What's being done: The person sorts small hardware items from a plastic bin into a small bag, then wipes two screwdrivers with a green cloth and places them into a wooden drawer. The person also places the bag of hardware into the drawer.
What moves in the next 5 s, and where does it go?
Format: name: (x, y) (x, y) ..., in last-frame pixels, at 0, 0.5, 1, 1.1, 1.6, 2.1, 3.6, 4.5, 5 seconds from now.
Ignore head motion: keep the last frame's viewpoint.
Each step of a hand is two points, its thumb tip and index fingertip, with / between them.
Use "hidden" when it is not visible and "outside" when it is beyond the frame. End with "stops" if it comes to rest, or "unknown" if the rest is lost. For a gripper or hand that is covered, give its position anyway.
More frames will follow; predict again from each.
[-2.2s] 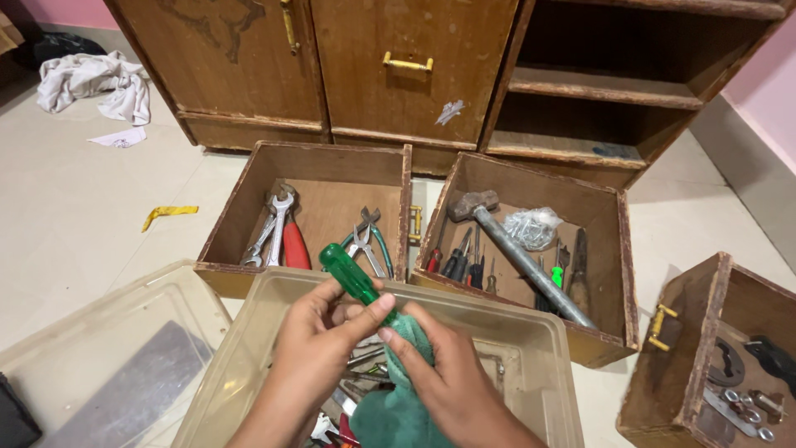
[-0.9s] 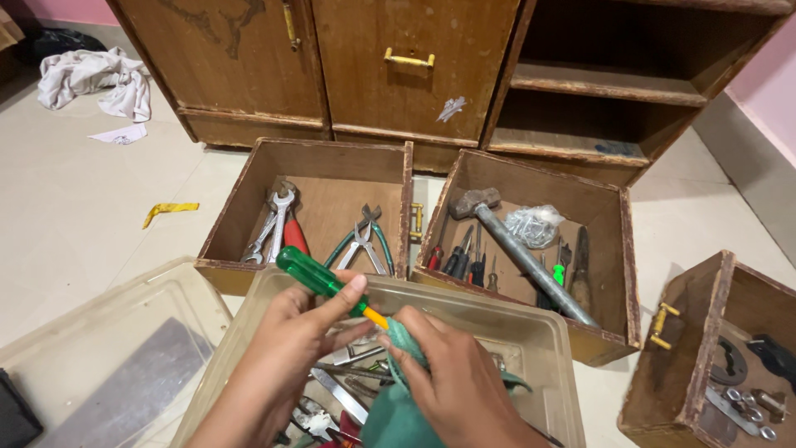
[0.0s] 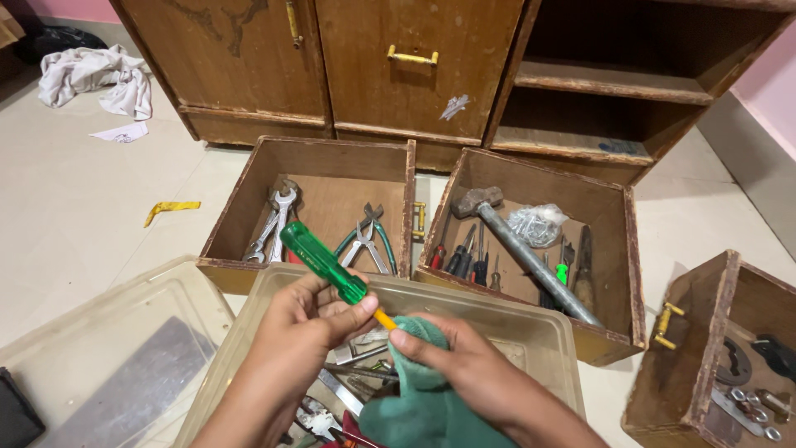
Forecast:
large screwdriver with green handle and yellow shaft: (351, 287) (340, 289) (338, 286) (338, 286) (340, 286) (334, 279) (323, 273) (322, 264) (317, 273)
green cloth: (418, 396) (411, 396) (405, 395) (407, 393) (409, 395) (409, 393) (407, 386) stops
left hand: (370, 299)/(366, 291) (373, 305)/(374, 305) (374, 307)/(370, 306) (374, 303)/(370, 300) (380, 305)/(378, 304) (367, 308)/(363, 267) (386, 313)/(381, 303) (378, 308)/(373, 265) (380, 308)/(372, 285)
right hand: (394, 333)/(388, 347) (392, 344)/(398, 343) (394, 338)/(404, 327) (393, 339)/(404, 332) (390, 340)/(404, 335) (391, 339)/(393, 335) (393, 340)/(402, 329) (394, 332)/(395, 333) (396, 337)/(406, 328)

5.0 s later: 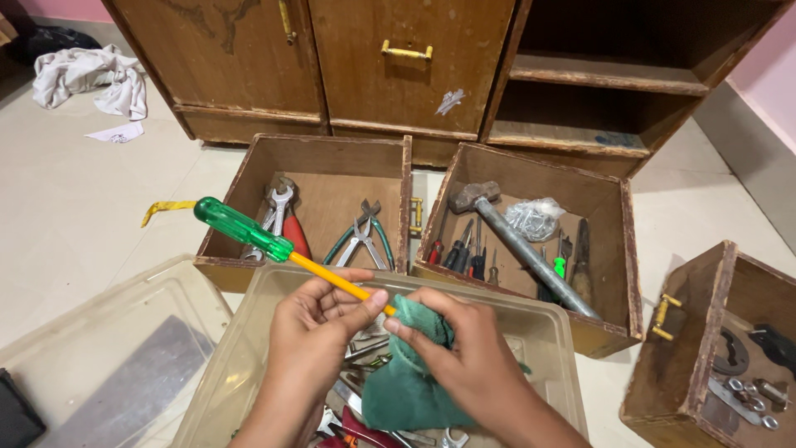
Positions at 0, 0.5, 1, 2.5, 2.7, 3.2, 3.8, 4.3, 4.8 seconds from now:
large screwdriver with green handle and yellow shaft: (313, 268) (313, 271) (316, 265) (309, 253) (308, 253) (306, 252) (298, 246) (298, 252) (285, 237)
left hand: (378, 302)/(369, 279) (377, 292)/(369, 282) (375, 293)/(370, 289) (353, 280)/(355, 270) (343, 283)/(346, 258) (360, 292)/(343, 255) (360, 291)/(334, 249) (360, 287)/(330, 252) (336, 281)/(307, 242)

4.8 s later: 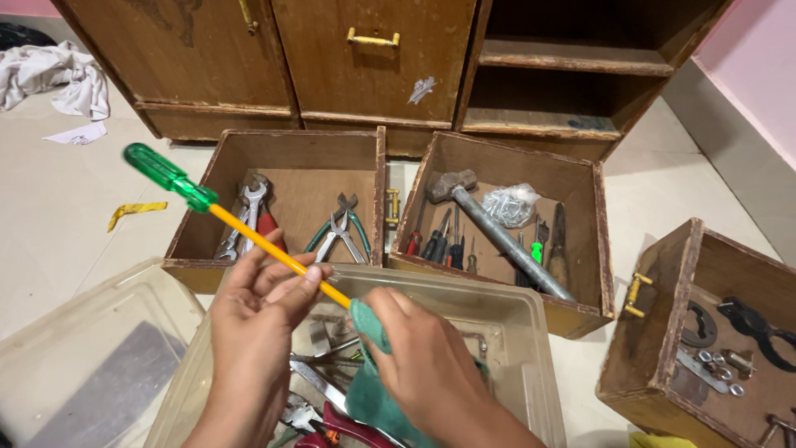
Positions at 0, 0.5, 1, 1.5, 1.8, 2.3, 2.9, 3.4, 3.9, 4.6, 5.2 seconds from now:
large screwdriver with green handle and yellow shaft: (250, 234) (244, 230) (222, 225) (209, 224) (193, 224) (254, 228) (271, 221) (265, 223) (237, 219) (427, 257) (461, 286)
green cloth: (373, 380) (387, 391) (381, 387) (408, 397) (423, 350) (367, 351) (375, 394) (370, 399) (423, 380) (387, 301) (414, 316)
left hand: (307, 277)/(277, 238) (302, 273)/(266, 225) (288, 267)/(251, 225) (268, 264)/(229, 222) (259, 260)/(219, 221) (315, 281)/(280, 232) (318, 280)/(291, 232) (307, 275)/(282, 229) (278, 265)/(250, 226) (341, 344)/(334, 255) (328, 345)/(312, 327)
right hand: (364, 336)/(372, 315) (361, 319)/(363, 331) (363, 308)/(363, 323) (375, 322)/(380, 345) (420, 263)/(405, 275) (354, 328)/(359, 315) (358, 321)/(349, 338) (367, 318)/(351, 339) (412, 292)/(401, 308) (338, 376)/(338, 301) (393, 336)/(373, 305)

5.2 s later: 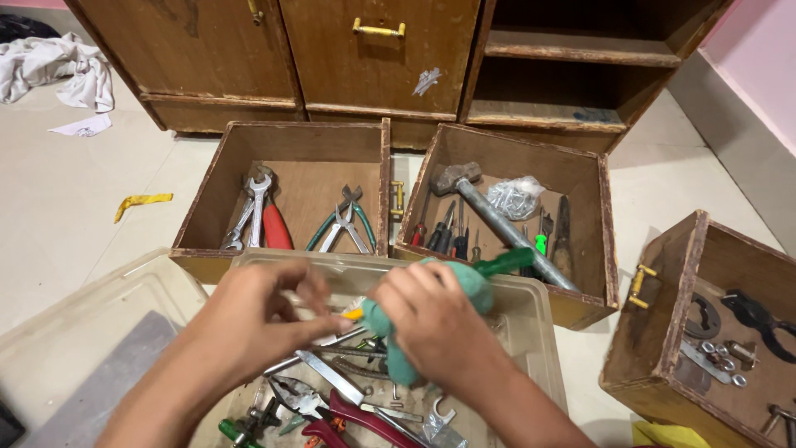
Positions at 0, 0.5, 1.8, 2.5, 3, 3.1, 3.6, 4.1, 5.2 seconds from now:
large screwdriver with green handle and yellow shaft: (463, 275) (494, 274) (299, 289) (281, 289) (257, 269) (263, 268) (285, 206) (480, 188) (512, 219)
green cloth: (417, 305) (401, 318) (406, 351) (447, 343) (446, 373) (445, 373) (464, 348) stops
left hand: (331, 333)/(315, 316) (347, 306)/(332, 310) (346, 313)/(362, 301) (342, 304)/(336, 290) (301, 291)/(322, 279) (297, 290)/(336, 274) (323, 266)/(356, 243) (513, 223)/(531, 208) (501, 247)/(499, 193)
right hand: (395, 325)/(376, 294) (398, 321)/(372, 282) (387, 327)/(394, 295) (410, 307)/(410, 312) (420, 369)/(448, 340) (429, 355)/(449, 321) (414, 302)/(390, 287) (541, 253)/(533, 222) (548, 265)/(549, 243)

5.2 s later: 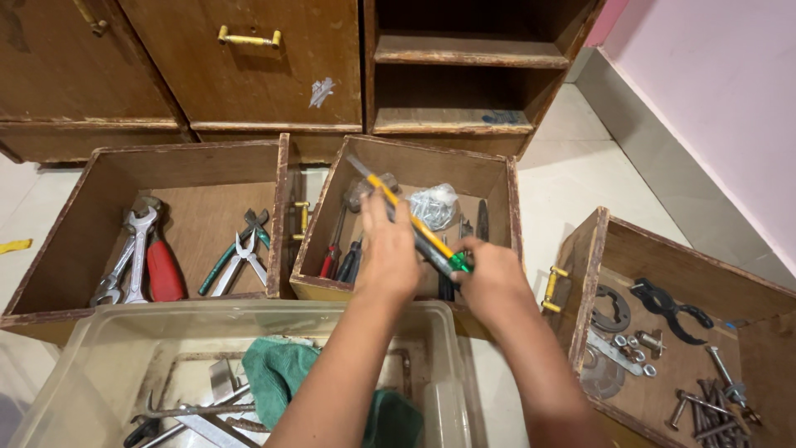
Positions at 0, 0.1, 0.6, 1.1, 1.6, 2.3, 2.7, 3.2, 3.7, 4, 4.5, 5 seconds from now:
green cloth: (298, 386) (298, 386) (298, 386) (298, 386) outside (305, 422) (312, 421) (319, 416) (278, 399) (219, 382) (201, 399) (234, 371)
small green screwdriver: (292, 370) (292, 370) (292, 370) (292, 370) (292, 370) (292, 370) (292, 370) (292, 374) (239, 375) (262, 350) hidden hidden
left hand: (409, 262)/(402, 205) (399, 260)/(395, 198) (409, 265)/(418, 226) (360, 271)/(358, 247) (165, 441)/(165, 399) (135, 444)/(169, 407) (185, 396)/(191, 388) (242, 382)/(248, 380) (226, 355)/(223, 354) (250, 330)/(249, 331) (264, 326)/(264, 337) (278, 365)/(281, 362)
right hand: (456, 276)/(456, 252) (457, 270)/(462, 249) (449, 286)/(449, 253) (358, 269)/(351, 245) outside/(241, 397) (345, 357)/(333, 337) (347, 363)/(332, 335) (351, 363)/(333, 336) (330, 342)/(310, 330) (291, 310)/(271, 287) (278, 310)/(266, 295) (293, 296)/(289, 275)

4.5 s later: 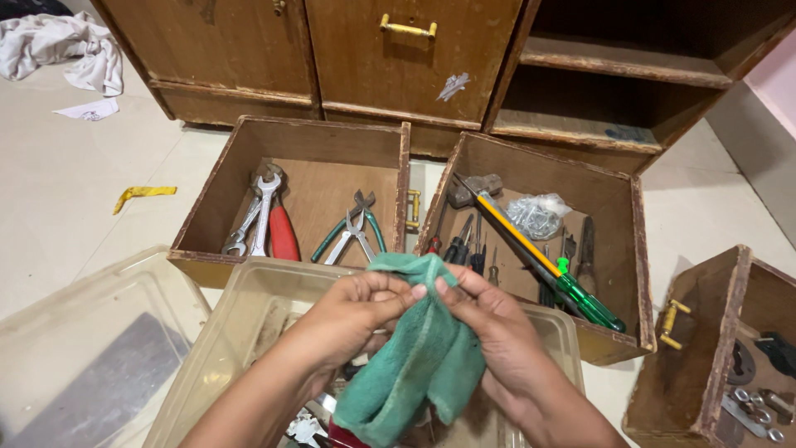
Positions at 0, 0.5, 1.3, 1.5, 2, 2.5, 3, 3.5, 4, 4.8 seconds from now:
green cloth: (415, 348) (440, 332) (457, 307) (446, 323) (444, 334) (442, 321) (431, 332) (426, 335) (425, 339) (426, 344)
small green screwdriver: hidden hidden (409, 311) (409, 307) (427, 325) (431, 304) hidden hidden hidden (400, 271)
left hand: (417, 297)/(413, 307) (424, 336)/(424, 334) (413, 324)/(406, 318) (418, 318)/(405, 312) (434, 329)/(429, 322) (428, 321)/(420, 302) (410, 313)/(404, 305) (395, 246)/(397, 246) (411, 265)/(410, 262) (399, 263)/(397, 266)
right hand: (442, 285)/(421, 269) (458, 276)/(442, 255) (483, 258)/(459, 249) (462, 272)/(442, 258) (459, 277)/(430, 267) (464, 267)/(440, 265) (439, 278)/(418, 270) (419, 294)/(409, 298) (416, 297)/(408, 293) (411, 309)/(408, 301)

